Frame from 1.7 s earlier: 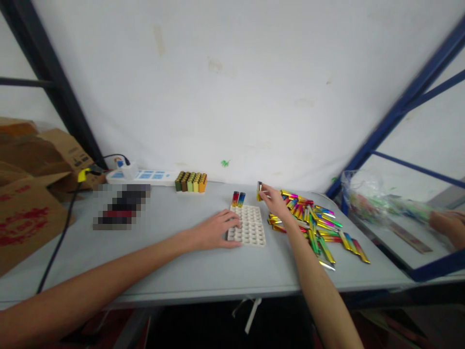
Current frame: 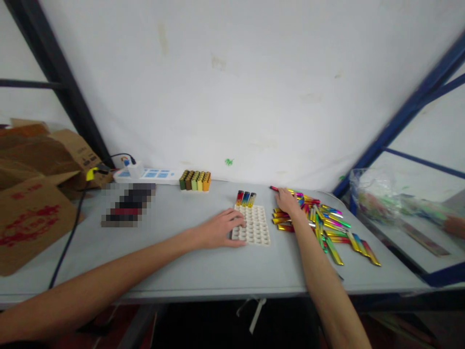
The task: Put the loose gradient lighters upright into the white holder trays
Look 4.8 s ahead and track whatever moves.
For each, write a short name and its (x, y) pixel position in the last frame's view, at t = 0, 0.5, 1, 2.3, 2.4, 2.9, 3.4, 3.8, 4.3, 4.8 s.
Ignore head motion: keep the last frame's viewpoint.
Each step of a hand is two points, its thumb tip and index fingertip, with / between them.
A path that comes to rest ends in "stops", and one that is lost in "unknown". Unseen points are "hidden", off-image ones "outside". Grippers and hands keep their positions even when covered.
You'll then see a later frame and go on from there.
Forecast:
red-gold gradient lighter: (276, 190) (269, 186) (262, 192) (257, 200) stops
magenta-gold gradient lighter: hidden hidden hidden hidden hidden (283, 197) (277, 198) (276, 190) (265, 199) (264, 200)
right hand: (277, 195)/(275, 190) (269, 187)/(268, 188) (258, 198)/(258, 193) (250, 207)/(258, 205) (254, 208)/(261, 205) (284, 198)/(278, 195) (276, 199)/(278, 200) (274, 190)/(274, 190) (261, 201)/(264, 200) (259, 203)/(267, 205)

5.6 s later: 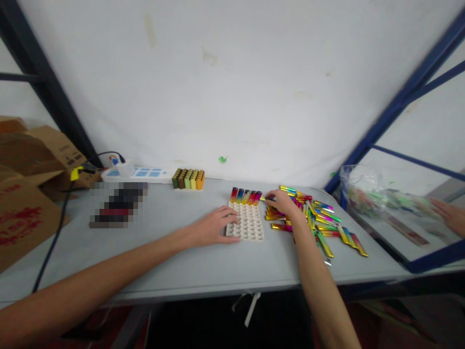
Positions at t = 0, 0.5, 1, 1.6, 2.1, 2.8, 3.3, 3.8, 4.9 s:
blue-gold gradient lighter: (271, 198) (274, 183) (264, 186) (241, 196) (234, 197) stops
blue-gold gradient lighter: hidden hidden hidden hidden hidden hidden (274, 209) (270, 201) (252, 196)
right hand: (266, 202)/(266, 200) (270, 184)/(271, 180) (260, 187)/(258, 184) (231, 200)/(238, 200) (226, 200)/(237, 201) (227, 202)/(239, 205) (271, 200)/(270, 199) (268, 204)/(268, 202) (252, 199)/(253, 193)

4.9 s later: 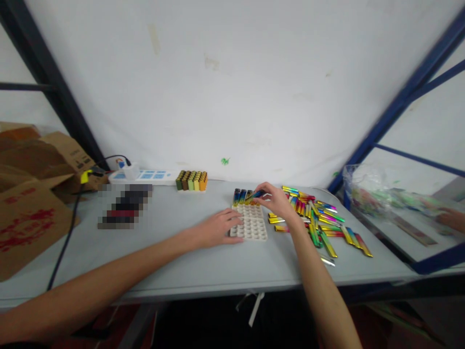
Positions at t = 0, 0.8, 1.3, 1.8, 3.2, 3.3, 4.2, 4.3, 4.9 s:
blue-gold gradient lighter: (254, 196) (244, 198) stops
red-gold gradient lighter: hidden hidden hidden hidden (273, 181) (272, 182) (251, 199) stops
right hand: (254, 199)/(255, 193) (245, 199)/(243, 194) (252, 193)/(247, 188) unknown

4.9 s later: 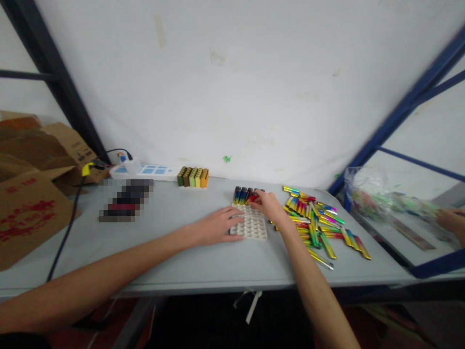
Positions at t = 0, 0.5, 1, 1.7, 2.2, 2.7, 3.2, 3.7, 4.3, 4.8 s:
pink-gold gradient lighter: hidden hidden hidden (276, 215) (274, 207) (275, 194) (264, 194) (256, 197) stops
right hand: (250, 204)/(249, 199) (251, 203)/(251, 203) (250, 200)/(253, 203) (281, 216)/(278, 210) (273, 211)/(273, 210) (273, 193)/(272, 197) (259, 198)/(261, 196) (258, 194)/(258, 193) (258, 194)/(257, 194) (271, 199)/(273, 199)

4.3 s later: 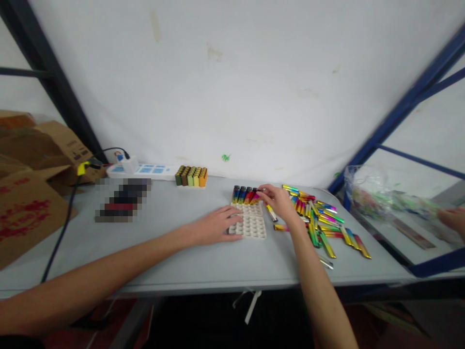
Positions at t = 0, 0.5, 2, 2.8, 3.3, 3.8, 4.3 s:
silver-gold gradient lighter: (271, 212) (271, 212) (270, 192) (259, 193) stops
left hand: (241, 238)/(244, 224) (241, 230)/(242, 221) (236, 226)/(237, 213) (237, 240)/(238, 225) (237, 239)/(239, 224) stops
right hand: (256, 194)/(256, 193) (271, 198)/(273, 198) (266, 190)/(269, 185) (262, 192)/(258, 187) (262, 192)/(261, 189) (262, 193)/(260, 192) (276, 191)/(275, 194)

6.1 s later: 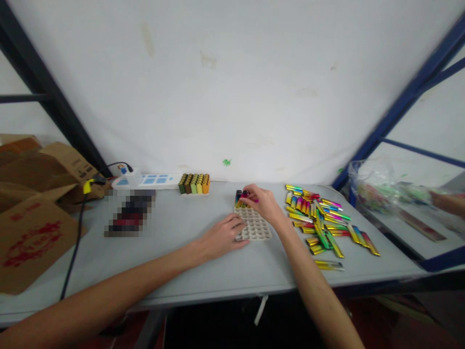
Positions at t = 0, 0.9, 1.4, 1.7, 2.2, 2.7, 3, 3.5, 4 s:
gold gradient lighter: (328, 264) (326, 258) (324, 255) (312, 237) (257, 204) (246, 201) stops
right hand: (242, 199)/(241, 192) (264, 193)/(260, 186) (331, 263)/(324, 255) (315, 240)/(311, 237) (254, 208)/(255, 204) (244, 203)/(243, 198) (250, 203)/(247, 196) (247, 202)/(241, 199) (289, 197)/(288, 197)

